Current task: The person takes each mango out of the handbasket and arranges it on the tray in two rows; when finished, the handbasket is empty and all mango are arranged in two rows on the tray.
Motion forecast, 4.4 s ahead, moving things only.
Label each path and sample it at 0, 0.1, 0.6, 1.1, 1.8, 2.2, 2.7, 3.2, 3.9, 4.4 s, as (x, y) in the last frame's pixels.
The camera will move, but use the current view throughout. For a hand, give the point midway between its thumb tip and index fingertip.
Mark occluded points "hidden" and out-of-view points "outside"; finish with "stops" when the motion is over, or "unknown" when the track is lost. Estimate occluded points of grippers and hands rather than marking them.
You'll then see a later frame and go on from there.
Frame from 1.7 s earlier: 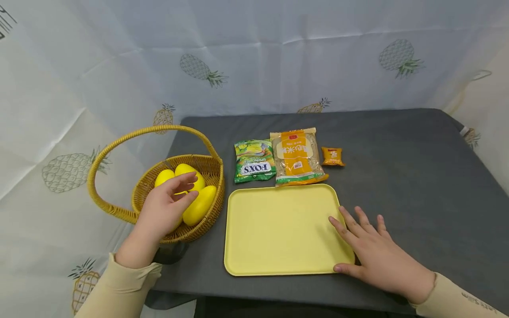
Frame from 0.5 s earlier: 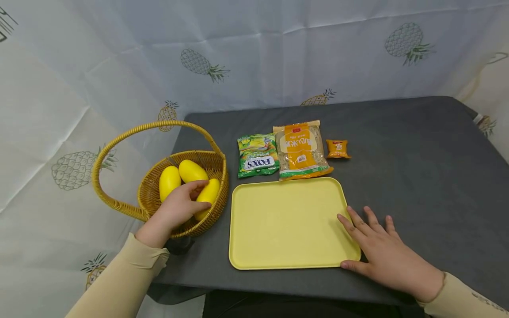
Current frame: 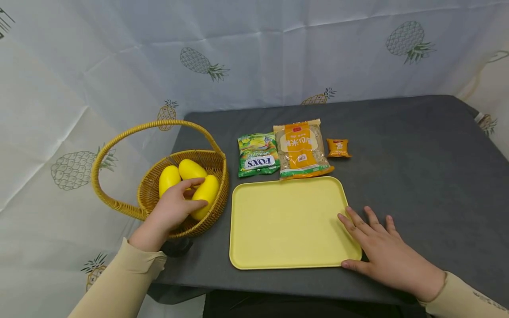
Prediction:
yellow mango: (205, 196) (204, 195) (205, 183) (238, 194) (255, 200) (256, 202) (252, 201) stops
left hand: (204, 192) (202, 190) (197, 180) (230, 191) (249, 194) (249, 194) (242, 195) (240, 204) (202, 179) (179, 162)

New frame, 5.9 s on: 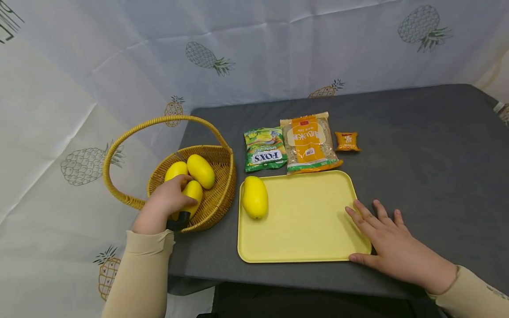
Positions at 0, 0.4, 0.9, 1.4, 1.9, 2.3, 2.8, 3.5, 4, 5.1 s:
yellow mango: (191, 198) (190, 192) (193, 181) (210, 175) (249, 181) (285, 189) (308, 196) stops
left hand: (192, 190) (191, 181) (192, 170) (207, 169) (246, 174) (282, 180) (307, 183) (307, 180) (308, 180) (307, 185)

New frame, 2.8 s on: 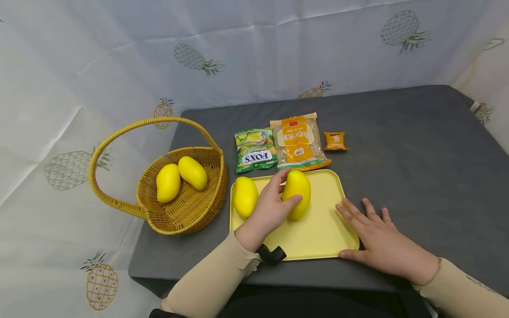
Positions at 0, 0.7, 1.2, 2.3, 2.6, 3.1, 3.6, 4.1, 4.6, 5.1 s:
left hand: (296, 182) (297, 179) (297, 179) (296, 184) (292, 182) (249, 166) (205, 151) (197, 155) (197, 165) (199, 171)

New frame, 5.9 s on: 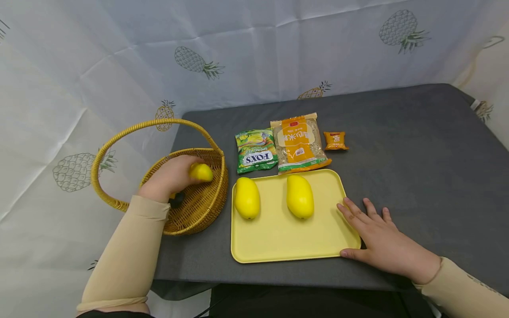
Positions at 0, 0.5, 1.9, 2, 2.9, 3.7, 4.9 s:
yellow mango: (200, 172) (199, 163) (247, 189) (251, 195) (276, 223) (272, 232) (271, 233)
left hand: (202, 171) (199, 161) (243, 184) (247, 188) (273, 216) (270, 225) (240, 202)

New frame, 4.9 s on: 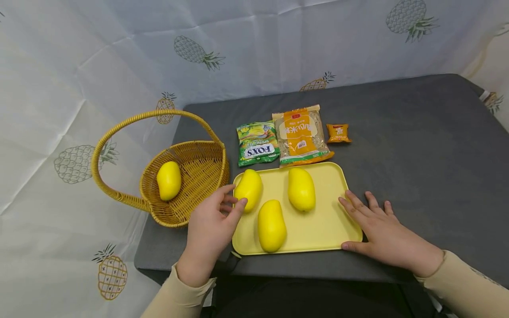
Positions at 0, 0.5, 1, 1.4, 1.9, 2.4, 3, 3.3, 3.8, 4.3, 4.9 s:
yellow mango: (169, 180) (169, 180) (169, 180) (169, 180) (169, 180) (173, 181) (177, 182) (179, 177) (184, 167) (197, 163) (261, 182)
left hand: (240, 196) (200, 162) (163, 138) (158, 140) (165, 154) (166, 167) (171, 170) (173, 165) (182, 154) (195, 153) (262, 177)

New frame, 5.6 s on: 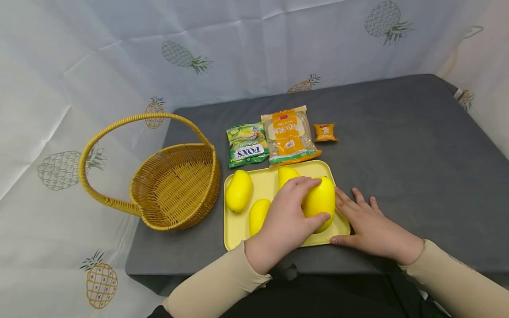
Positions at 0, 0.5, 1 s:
yellow mango: (320, 203) (330, 206) (331, 211)
left hand: (326, 200) (337, 203) (338, 210)

